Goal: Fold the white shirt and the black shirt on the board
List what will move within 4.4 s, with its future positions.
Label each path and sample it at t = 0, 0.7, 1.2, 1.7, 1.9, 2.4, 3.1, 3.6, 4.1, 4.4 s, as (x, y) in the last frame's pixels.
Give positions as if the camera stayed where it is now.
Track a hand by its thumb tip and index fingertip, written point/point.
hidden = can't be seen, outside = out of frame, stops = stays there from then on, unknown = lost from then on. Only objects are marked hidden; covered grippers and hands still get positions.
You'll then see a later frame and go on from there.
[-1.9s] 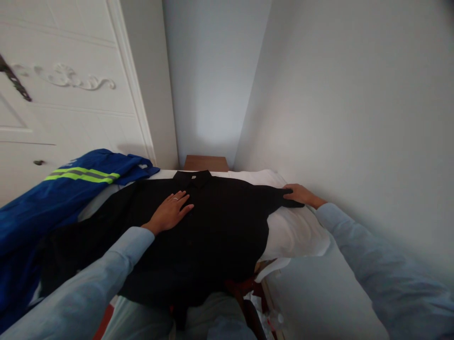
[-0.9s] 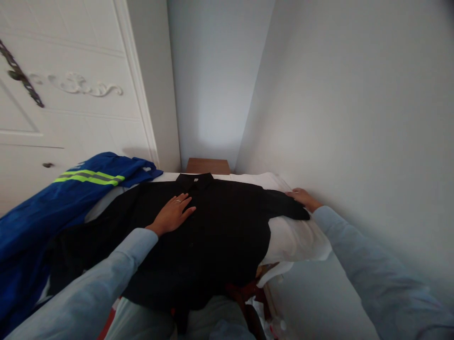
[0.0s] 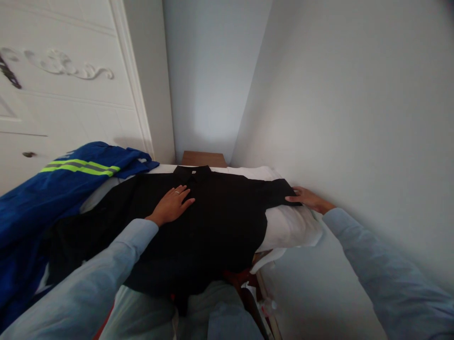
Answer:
black shirt: (201, 228) (194, 225) (194, 225) (194, 225) (194, 225) (194, 225) (185, 231) (176, 234) (195, 232) (196, 233)
left hand: (193, 200)/(189, 191) (193, 200)/(190, 191) (193, 200)/(190, 191) (193, 199)/(191, 192) (190, 203)/(190, 194) (120, 282)/(111, 273) (99, 291)/(90, 312) (87, 260)/(23, 270) (159, 210)/(145, 197) (148, 227)/(147, 215)
right hand: (285, 197)/(285, 192) (297, 193)/(298, 193) (204, 248)/(199, 226) (236, 262)/(224, 237) (233, 260)/(226, 235) (226, 253)/(223, 230) stops

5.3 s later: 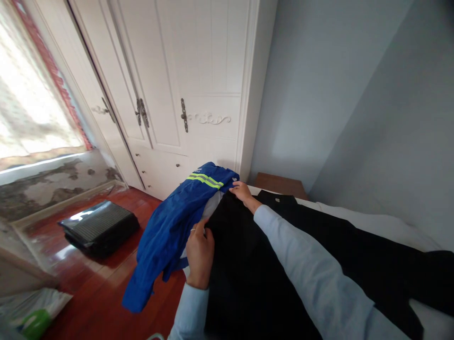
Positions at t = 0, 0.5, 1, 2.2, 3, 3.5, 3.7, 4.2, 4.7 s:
left hand: (206, 229)/(209, 220) (212, 229)/(216, 223) (213, 232)/(213, 227) (224, 224)/(224, 218) stops
right hand: (230, 192)/(231, 186) (231, 205)/(237, 204) (241, 209)/(245, 207) (232, 201)/(233, 203) (230, 205)/(233, 206) (236, 196)/(236, 192) (235, 207)/(236, 206) (240, 207)/(239, 208) (242, 206)/(242, 207)

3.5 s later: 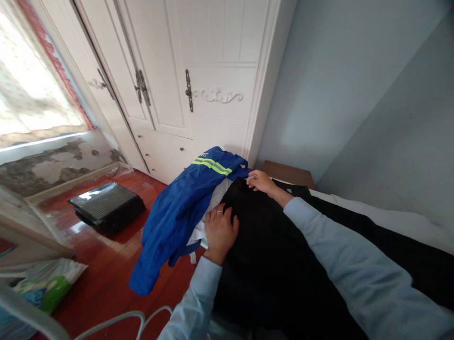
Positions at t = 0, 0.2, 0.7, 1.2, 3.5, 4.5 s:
left hand: (234, 215)/(231, 208) (234, 215)/(231, 207) (233, 215)/(231, 207) (234, 215)/(231, 208) (266, 221)/(257, 207) (267, 222)/(259, 207)
right hand: (245, 184)/(245, 180) (243, 196)/(244, 195) (249, 195)/(248, 197) (251, 195)/(251, 196) outside (377, 298)/(360, 273)

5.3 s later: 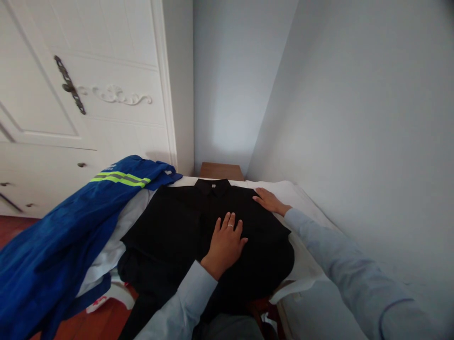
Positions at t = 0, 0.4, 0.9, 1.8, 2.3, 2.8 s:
left hand: (245, 239)/(241, 222) (244, 244)/(242, 230) (255, 241)/(249, 234) (250, 242)/(250, 240) (256, 255)/(251, 254) (268, 264)/(258, 253)
right hand: (252, 198)/(252, 190) (264, 230)/(260, 220) (270, 231)/(267, 231) (258, 192)/(254, 194) (265, 206)/(261, 201) (267, 205)/(264, 201)

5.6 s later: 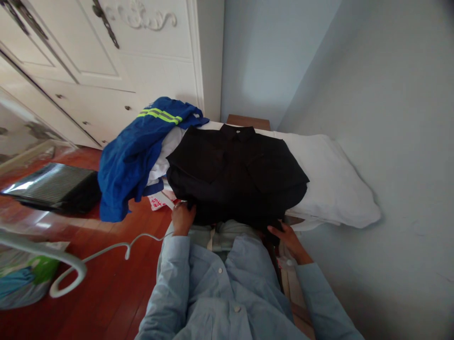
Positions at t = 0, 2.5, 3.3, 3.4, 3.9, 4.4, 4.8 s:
black shirt: (236, 176) (244, 158) (240, 165) (240, 165) (235, 156) (236, 163) (239, 159)
left hand: (194, 205)/(190, 205) (195, 100)/(190, 98) (190, 130)/(191, 127) (193, 129)/(191, 123) (179, 122)/(176, 117) (196, 123)/(190, 118) (185, 113)/(185, 105)
right hand: (268, 226)/(268, 225) (292, 119)/(301, 111) (282, 141)/(283, 140) (283, 138)/(282, 139) (285, 120)/(281, 122) (277, 133)/(280, 132) (287, 128)/(286, 131)

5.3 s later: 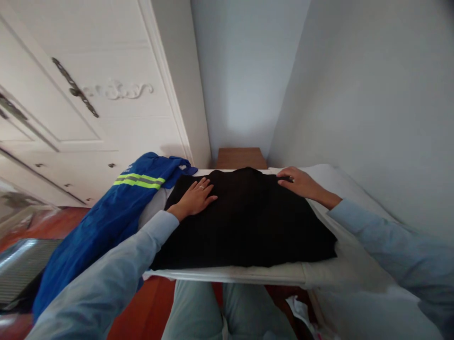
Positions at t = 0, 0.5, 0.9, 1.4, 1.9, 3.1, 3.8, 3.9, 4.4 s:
left hand: (215, 197)/(214, 187) (210, 194)/(205, 190) (207, 211)/(205, 197) (198, 204)/(199, 197) (160, 266)/(150, 250) (216, 330)/(221, 310) outside outside outside
right hand: (280, 181)/(277, 178) (319, 236)/(313, 221) (341, 234)/(332, 219) (349, 258)/(330, 238) (242, 268)/(244, 268) (223, 309)/(223, 313) (237, 336)/(243, 327) (239, 329)/(245, 320) (261, 328)/(257, 333)

